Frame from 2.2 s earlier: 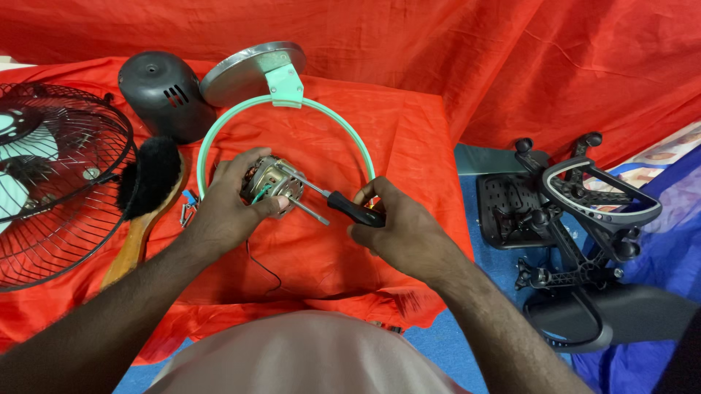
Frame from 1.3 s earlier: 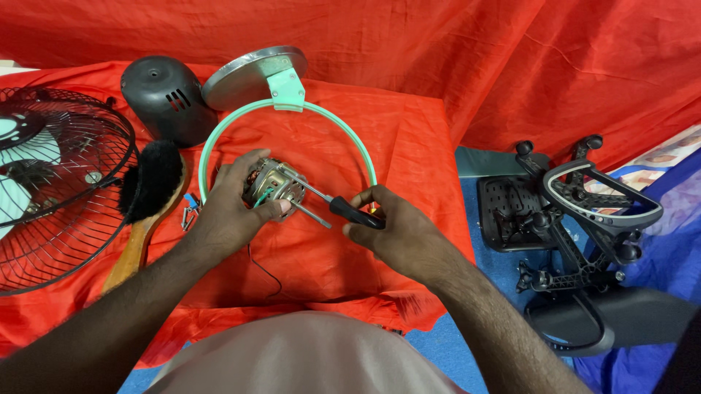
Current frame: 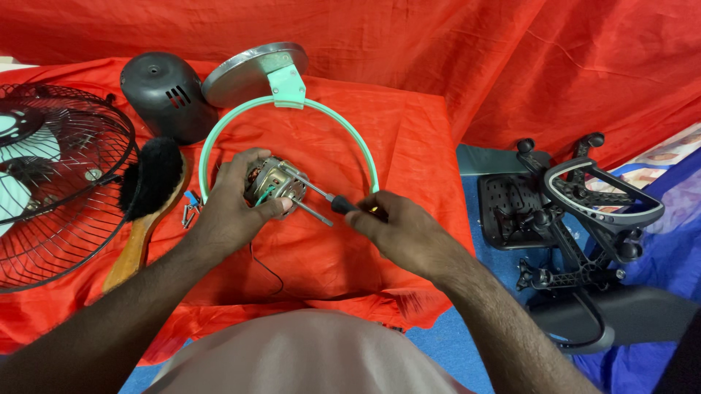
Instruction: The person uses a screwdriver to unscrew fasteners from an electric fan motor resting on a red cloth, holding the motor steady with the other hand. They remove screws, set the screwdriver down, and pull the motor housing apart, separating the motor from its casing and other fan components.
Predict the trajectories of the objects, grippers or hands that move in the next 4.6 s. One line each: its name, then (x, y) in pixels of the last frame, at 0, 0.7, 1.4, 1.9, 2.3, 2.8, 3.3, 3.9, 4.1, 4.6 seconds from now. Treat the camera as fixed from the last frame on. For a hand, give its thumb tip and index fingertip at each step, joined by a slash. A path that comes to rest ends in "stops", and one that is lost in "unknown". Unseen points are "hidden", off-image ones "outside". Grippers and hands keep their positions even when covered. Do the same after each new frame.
right hand: (357, 219)/(366, 226) (355, 233)/(362, 214) (358, 214)/(357, 222) (356, 229)/(360, 216) (357, 231)/(364, 216) (358, 218)/(370, 214) (367, 215)/(362, 230) (354, 226)/(357, 216) (361, 218)/(360, 227) (360, 220)/(356, 228)

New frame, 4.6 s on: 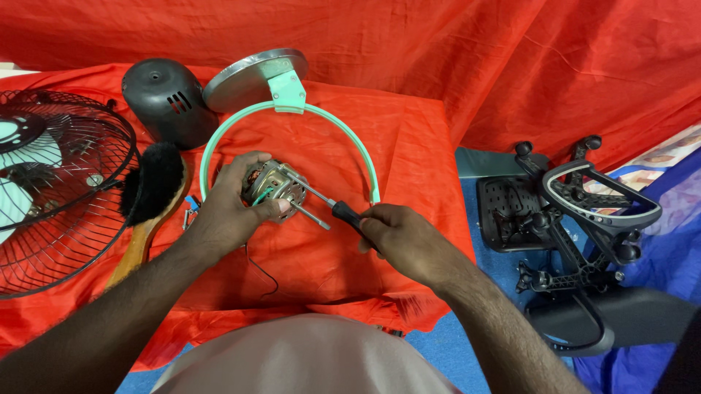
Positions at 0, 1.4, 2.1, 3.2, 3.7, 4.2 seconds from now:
right hand: (359, 224)/(356, 232) (355, 230)/(360, 235) (359, 223)/(360, 242) (353, 239)/(368, 223) (352, 226)/(366, 220) (359, 221)/(360, 244)

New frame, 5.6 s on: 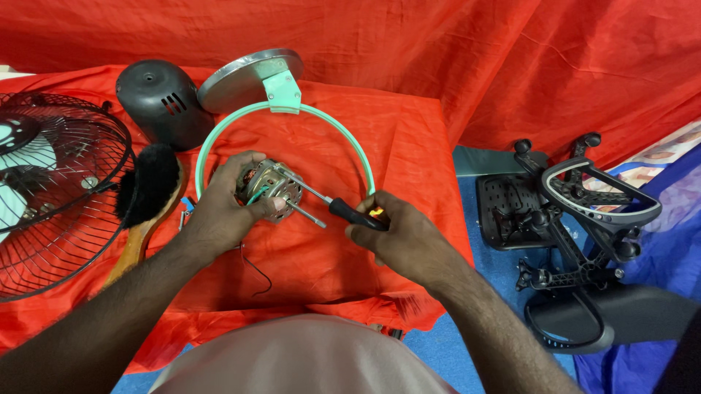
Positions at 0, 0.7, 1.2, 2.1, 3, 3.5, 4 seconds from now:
right hand: (353, 230)/(363, 231) (355, 220)/(356, 240) (356, 232)/(360, 226) (356, 236)/(369, 222) (348, 232)/(362, 215) (350, 229)/(371, 225) (353, 220)/(362, 232)

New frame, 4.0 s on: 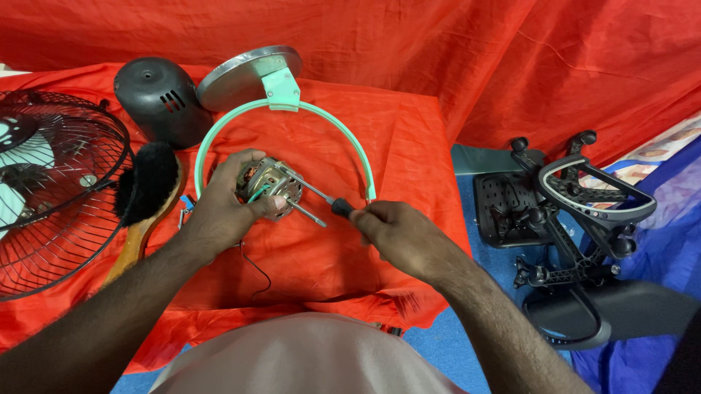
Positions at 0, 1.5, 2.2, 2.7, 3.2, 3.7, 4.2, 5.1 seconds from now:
black-handled screwdriver: (338, 205) (341, 201) (343, 204) (346, 205) (348, 206) (350, 208) (357, 210) (319, 164)
left hand: (282, 203)/(262, 158) (282, 202)/(261, 157) (283, 204)/(263, 157) (284, 206)/(263, 160) (286, 205)/(265, 161) (288, 207)/(267, 161) (290, 206)/(267, 157) (302, 213)/(287, 170)
right hand: (353, 217)/(361, 229) (362, 216)/(368, 213) (352, 222)/(367, 215) (362, 219)/(367, 220) (361, 214)/(366, 219) (361, 219)/(369, 226) (365, 231)/(377, 216) (305, 183)/(314, 189)

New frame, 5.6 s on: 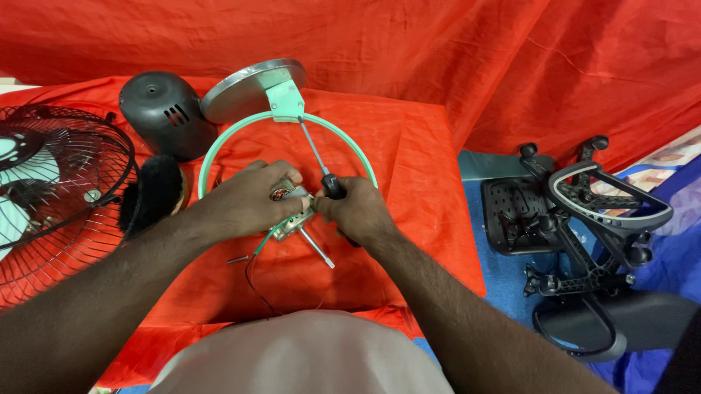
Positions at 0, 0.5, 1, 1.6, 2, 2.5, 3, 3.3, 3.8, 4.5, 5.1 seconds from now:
black-handled screwdriver: (329, 181) (344, 175) (345, 180) (330, 161) (272, 129) (246, 151) (344, 143) (354, 200) (315, 198) (327, 187) (349, 175)
left hand: (304, 205)/(294, 183) (293, 169)/(289, 177) (303, 191)/(290, 184) (291, 161)/(282, 166) (227, 182)/(222, 191) (222, 196)/(216, 212) (235, 190)/(238, 196) (289, 214)/(281, 199) (271, 209)/(270, 180) (275, 189)/(280, 175) (292, 197)/(285, 168)
right hand: (319, 202)/(324, 205) (328, 190)/(326, 191) (329, 200)/(330, 193) (318, 181)/(318, 175) (255, 139)/(254, 148) (231, 169)/(230, 171) (325, 166)/(325, 155) (339, 221)/(343, 207) (272, 242)/(324, 191) (300, 203)/(317, 217) (327, 178)/(337, 187)

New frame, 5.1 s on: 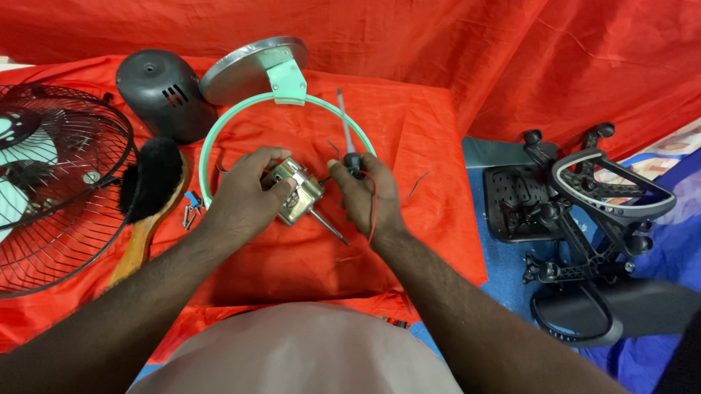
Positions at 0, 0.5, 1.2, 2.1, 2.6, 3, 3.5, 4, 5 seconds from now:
black-handled screwdriver: (352, 159) (443, 173) (347, 217) (340, 221) (347, 211) stops
metal fan motor with shaft and wires: (292, 189) (307, 187) (280, 188) stops
left hand: (294, 181)/(287, 152) (324, 208)/(308, 154) (296, 208)/(276, 155) stops
right hand: (330, 161)/(340, 171) (433, 191)/(435, 178) (353, 234)/(346, 224) (359, 225)/(336, 238) (352, 227)/(357, 222) (352, 220)/(351, 229) (354, 237)/(361, 232) (360, 227)/(364, 234) (359, 239)/(364, 231)

